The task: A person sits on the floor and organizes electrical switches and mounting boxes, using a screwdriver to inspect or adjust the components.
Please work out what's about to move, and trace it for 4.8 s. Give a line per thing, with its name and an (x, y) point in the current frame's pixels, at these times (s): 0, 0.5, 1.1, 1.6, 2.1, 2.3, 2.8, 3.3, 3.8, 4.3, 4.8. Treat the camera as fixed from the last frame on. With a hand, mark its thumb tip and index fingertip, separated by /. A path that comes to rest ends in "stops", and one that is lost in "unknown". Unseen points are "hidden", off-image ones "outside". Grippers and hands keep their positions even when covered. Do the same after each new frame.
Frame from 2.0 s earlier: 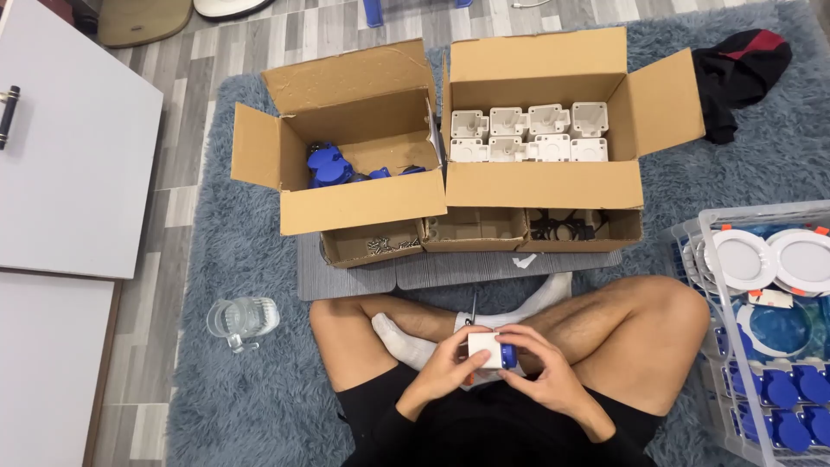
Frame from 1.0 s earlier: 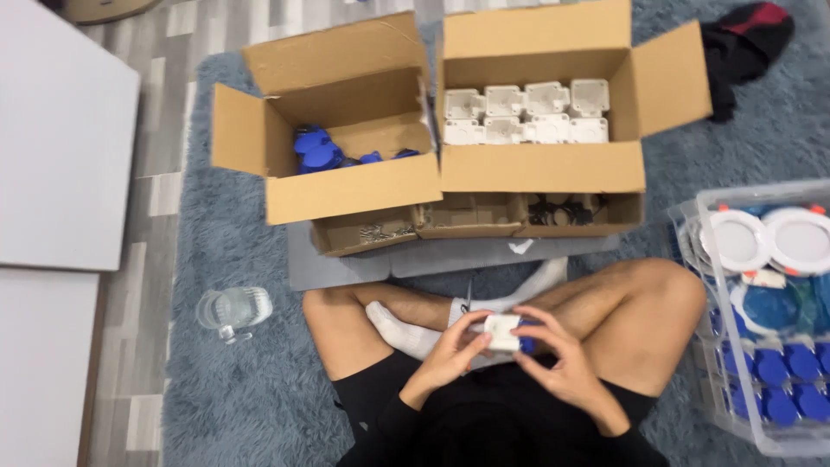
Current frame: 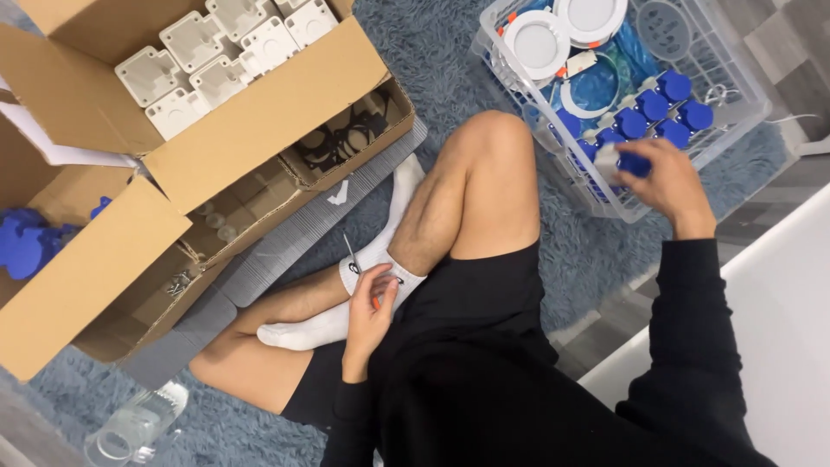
assembled white socket box with blue lid: (622, 163) (588, 114) (582, 118) (570, 128) stops
blue socket with black terminal back: hidden hidden hidden hidden hidden hidden outside (227, 338) (285, 279) (280, 277) (259, 282)
black rubber gasket: hidden hidden hidden hidden hidden hidden hidden hidden (346, 125) (345, 153) (345, 261)
orange-handled screwdriver: (363, 278) (358, 290) (338, 308) (343, 327) stops
left hand: (396, 286)/(392, 266) (391, 295)/(385, 276) (382, 307)/(376, 286) (35, 242)/outside (56, 223)/(35, 221) (55, 223)/(26, 214) outside (280, 352)/(219, 363) (322, 285)/(268, 267) (316, 284)/(262, 264) (312, 309)/(252, 285)
right hand: (622, 178)/(618, 147) (589, 114)/(587, 88) (588, 109)/(577, 89) (574, 86)/(574, 62) (435, 119)/(416, 92) (360, 183)/(337, 160) (324, 136)/(339, 131) (323, 120)/(331, 108) (359, 121)/(343, 110) (366, 152)/(348, 144) (347, 252)/(340, 246)

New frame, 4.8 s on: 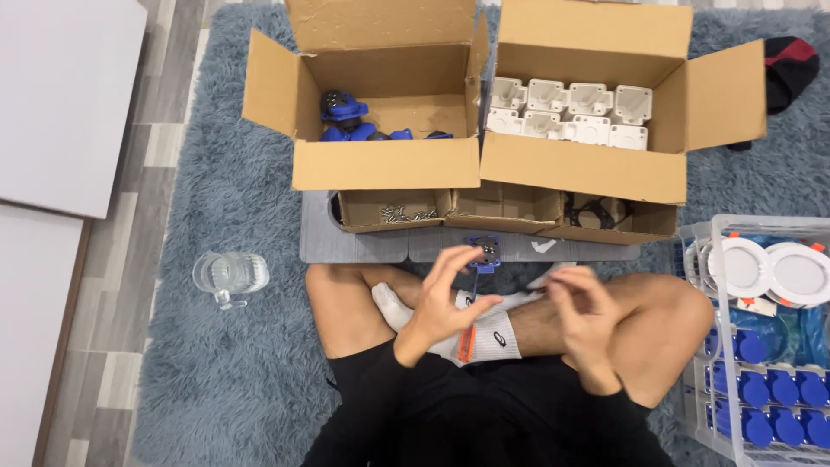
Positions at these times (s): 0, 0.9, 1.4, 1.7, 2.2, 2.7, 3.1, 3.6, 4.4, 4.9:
black rubber gasket: (539, 287) (488, 310) (486, 313) (491, 309) (499, 304) (496, 301) (497, 285) (495, 274) (486, 260) (484, 264)
left hand: (503, 297)/(484, 247) (481, 316)/(480, 305) (488, 316)/(489, 306) (486, 319)/(481, 305) (478, 310)/(486, 307) (477, 300)/(486, 305) (480, 291)/(487, 294) (477, 280)/(484, 282) (472, 268)/(479, 267) (472, 271)/(479, 272)
right hand: (546, 282)/(549, 274) (506, 308)/(503, 297) (499, 315)/(496, 311) (511, 318)/(507, 306) (513, 313)/(514, 302) (509, 302)/(508, 300) (512, 290)/(511, 287) (509, 278)/(509, 277) (500, 264)/(499, 264) (498, 269)/(495, 269)

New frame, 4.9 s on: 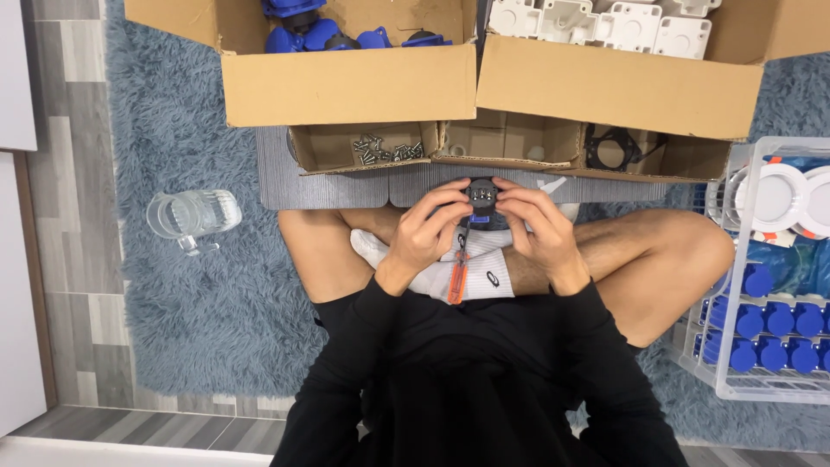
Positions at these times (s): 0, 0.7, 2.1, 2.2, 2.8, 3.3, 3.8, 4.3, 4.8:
blue socket with black terminal back: (481, 198) (480, 202) (479, 246) (479, 250) (476, 268) (457, 258) (422, 258) (408, 256) (413, 243)
black rubber gasket: (481, 195) (479, 200) (478, 236) (478, 240) (476, 256) (455, 249) (422, 248) (411, 246) (413, 234)
white mounting box: outside outside outside outside outside outside outside outside (683, 196)
left hand: (465, 205)/(474, 205) (476, 232)/(463, 207) (479, 258)/(476, 223) (484, 277)/(474, 231) (461, 247)/(471, 231) (444, 254)/(453, 215) (430, 282)/(412, 214) (413, 272)/(403, 219) (431, 261)/(414, 210)
right hand: (498, 199)/(494, 200) (502, 209)/(494, 209) (500, 222)/(495, 217) (499, 227)/(495, 219) (497, 247)/(490, 242) (526, 209)/(517, 203) outside outside (678, 131)/(661, 39)

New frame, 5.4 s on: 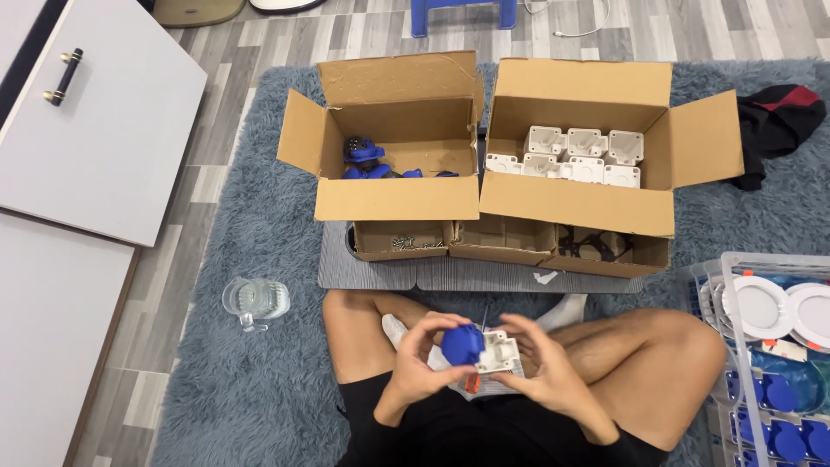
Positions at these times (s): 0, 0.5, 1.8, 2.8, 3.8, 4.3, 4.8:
blue socket with black terminal back: (463, 345) (482, 357) (438, 347) (440, 356) (438, 351) (443, 351) (448, 358)
white mounting box: (497, 352) (497, 360) (439, 339) (444, 343) (444, 339) (450, 338) (459, 345)
small white cable plug: hidden hidden hidden hidden (490, 266) (474, 342) (477, 349)
left hand: (472, 373)/(457, 328) (487, 384)/(487, 339) (462, 360)/(452, 324) (463, 364)/(449, 332) (455, 353)/(447, 326) (461, 354)/(452, 326) (474, 369)/(463, 337)
right hand: (496, 382)/(502, 316) (497, 380)/(487, 330) (462, 369)/(445, 333) (478, 237)/(486, 250) (497, 282)/(484, 260) (482, 357)/(474, 343) (485, 364)/(481, 355)

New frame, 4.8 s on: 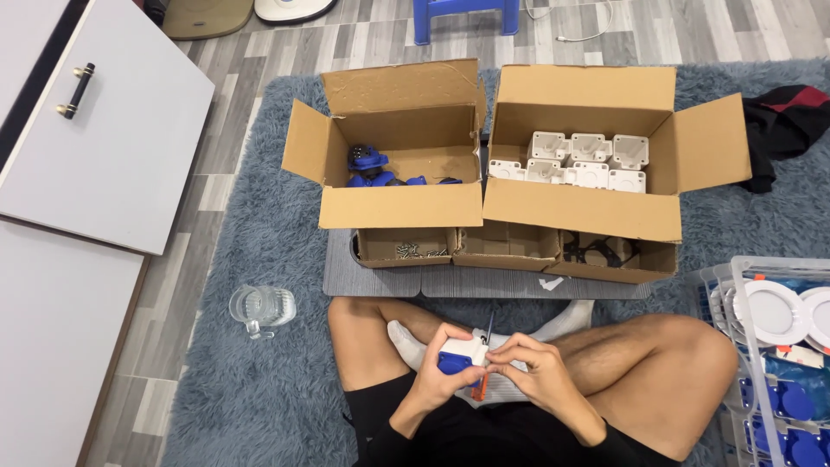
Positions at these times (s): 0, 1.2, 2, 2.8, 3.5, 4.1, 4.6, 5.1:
blue socket with black terminal back: (454, 363) (487, 350) (487, 294) (493, 281) stops
white mounting box: (464, 350) (498, 338) (491, 297) (491, 289) (486, 285) stops
orange-handled screwdriver: (482, 370) (482, 370) (498, 357) (577, 306) (420, 222) (450, 226) (487, 245) (495, 239)
left hand: (481, 374)/(469, 341) (503, 350)/(498, 323) (505, 314)/(487, 273) (501, 308)/(489, 268) (508, 301)/(491, 268) (510, 303)/(484, 262) (421, 268)/(406, 247) (422, 238)/(426, 226)
right hand: (492, 369)/(487, 359) (516, 362)/(503, 378) (506, 365)/(493, 343) (661, 330)/(698, 324) (471, 255)/(488, 245) (510, 249)/(532, 242) (544, 260)/(569, 254) (546, 254)/(573, 247)

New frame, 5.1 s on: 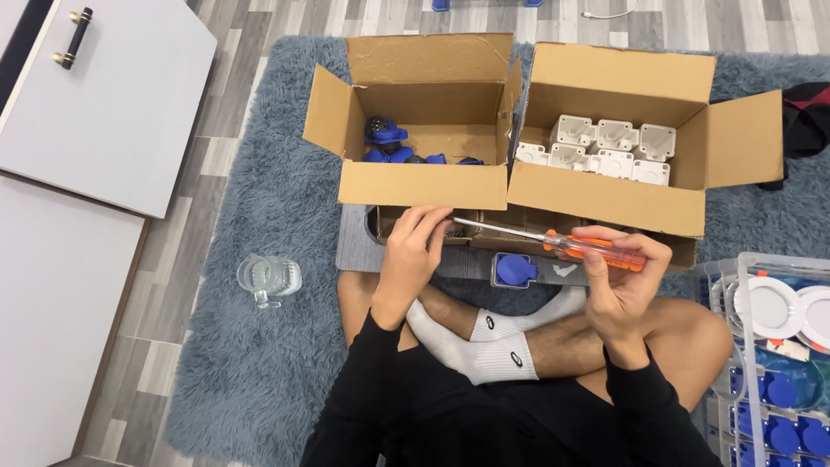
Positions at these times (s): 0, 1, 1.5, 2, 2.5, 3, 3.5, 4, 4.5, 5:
orange-handled screwdriver: (558, 241) (572, 260) (583, 270) (623, 262) (651, 244) (632, 229) (604, 222) (579, 226) (572, 223) (570, 230)
small metal screw: (450, 218) (454, 242) (465, 269) (499, 294) (566, 284) (555, 259) (545, 249) (543, 255) (541, 259) (541, 263)
left hand: (448, 221)/(455, 209) (451, 252)/(448, 246) (462, 277)/(460, 273) (502, 301)/(498, 301) (547, 290)/(536, 263) (541, 286)/(532, 264) (539, 284)/(525, 265) (539, 286)/(525, 269) stops
right hand: (588, 250)/(618, 246) (618, 274)/(646, 258) (624, 277)/(655, 254) (661, 259)/(713, 201) (658, 234)/(718, 180) (638, 222)/(697, 178) (609, 219)/(658, 180) (586, 235)/(608, 181) (552, 212)/(581, 170) (557, 237)/(565, 185)

